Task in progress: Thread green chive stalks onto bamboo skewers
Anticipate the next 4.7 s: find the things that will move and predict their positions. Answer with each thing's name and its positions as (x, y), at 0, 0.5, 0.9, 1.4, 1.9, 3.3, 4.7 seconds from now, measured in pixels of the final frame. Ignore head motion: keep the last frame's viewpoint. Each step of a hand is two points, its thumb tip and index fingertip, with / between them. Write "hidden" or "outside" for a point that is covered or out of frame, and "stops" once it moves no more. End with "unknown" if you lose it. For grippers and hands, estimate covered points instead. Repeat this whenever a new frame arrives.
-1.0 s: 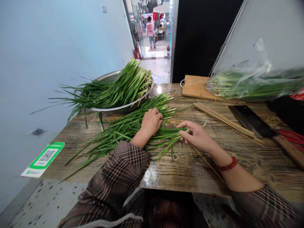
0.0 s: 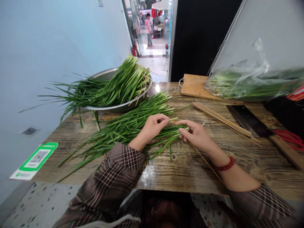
green chive stalk: (147, 128) (149, 128) (150, 129) (152, 134) hidden hidden hidden
left hand: (169, 121)/(170, 122) (171, 123)/(173, 123) (172, 123)/(173, 124) (175, 128)/(177, 130) (153, 115)/(154, 113) (167, 122)/(172, 119) (157, 114)/(160, 112)
right hand: (179, 130)/(175, 125) (180, 130)/(175, 122) (180, 130)/(179, 114) (178, 129)/(179, 125) stops

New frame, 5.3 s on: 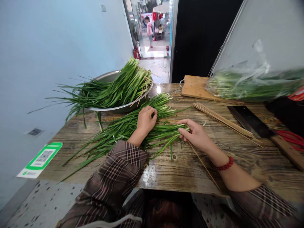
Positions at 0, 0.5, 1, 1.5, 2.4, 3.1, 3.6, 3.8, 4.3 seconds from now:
left hand: (155, 115)/(157, 116) (167, 122)/(169, 121) (170, 123)/(172, 122) (170, 123)/(174, 122) (156, 116)/(157, 114) (161, 113)/(160, 114) (160, 112)/(161, 113) (161, 110)/(164, 109) (160, 115)/(159, 118)

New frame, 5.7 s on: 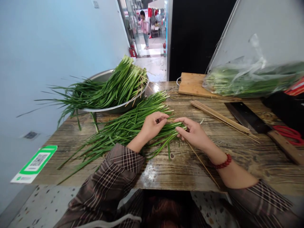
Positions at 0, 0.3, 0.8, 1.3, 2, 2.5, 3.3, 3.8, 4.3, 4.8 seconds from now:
left hand: (167, 120)/(169, 119) (167, 121)/(170, 120) (168, 121)/(171, 121) (168, 126)/(172, 126) (157, 121)/(155, 121) (157, 115)/(157, 117) (167, 122)/(169, 122) (167, 123)/(170, 123) (169, 125)/(174, 125) (156, 114)/(160, 113)

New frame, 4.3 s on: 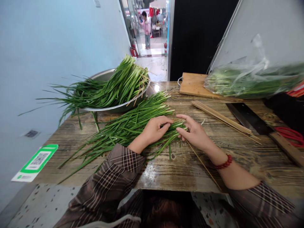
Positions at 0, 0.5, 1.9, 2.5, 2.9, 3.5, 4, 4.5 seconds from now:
left hand: (170, 125)/(175, 125) (157, 114)/(161, 113) (167, 118)/(168, 118) (168, 120)/(169, 119) (169, 121)/(170, 120) (170, 121)/(171, 120) (170, 119)/(171, 121) (173, 120)/(174, 121)
right hand: (177, 130)/(176, 117) (178, 130)/(176, 124) (177, 129)/(175, 123) (178, 128)/(176, 114) (178, 129)/(175, 116) (178, 129)/(175, 117) (177, 128)/(176, 115) (177, 128)/(176, 114)

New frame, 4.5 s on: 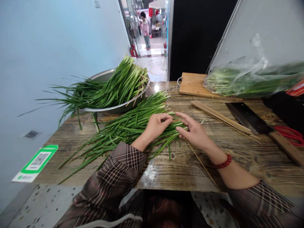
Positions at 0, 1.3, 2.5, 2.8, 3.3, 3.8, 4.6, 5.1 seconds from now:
bamboo skewer: (196, 155) (197, 155) (194, 148) (194, 146) (191, 159) (191, 159) (191, 158) (192, 156)
left hand: (172, 120)/(174, 121) (172, 125)/(175, 125) (174, 120)/(165, 126) (174, 121)/(167, 128) (168, 117)/(168, 114) (162, 119)/(163, 117) (168, 118)/(171, 119) (168, 119)/(172, 120)
right hand: (176, 128)/(175, 114) (177, 128)/(176, 121) (177, 126)/(181, 136) (176, 126)/(178, 130) (178, 123)/(178, 127) (178, 124)/(178, 127) (178, 124)/(174, 122) (178, 125)/(173, 122)

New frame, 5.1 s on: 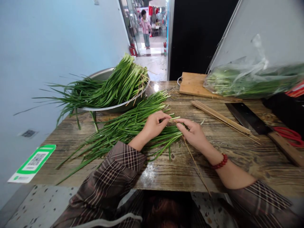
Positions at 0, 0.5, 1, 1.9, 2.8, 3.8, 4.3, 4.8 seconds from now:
green chive stalk: (145, 127) (145, 127) (146, 127) (147, 130) (153, 130) hidden hidden hidden
left hand: (169, 119)/(172, 120) (169, 120)/(173, 120) (169, 120)/(173, 120) (170, 123)/(174, 124) (162, 121)/(161, 119) (166, 118)/(168, 118) stops
right hand: (178, 125)/(173, 122) (178, 125)/(172, 122) (178, 125)/(172, 122) (177, 126)/(175, 117) (176, 127)/(178, 127) (177, 126)/(175, 123) stops

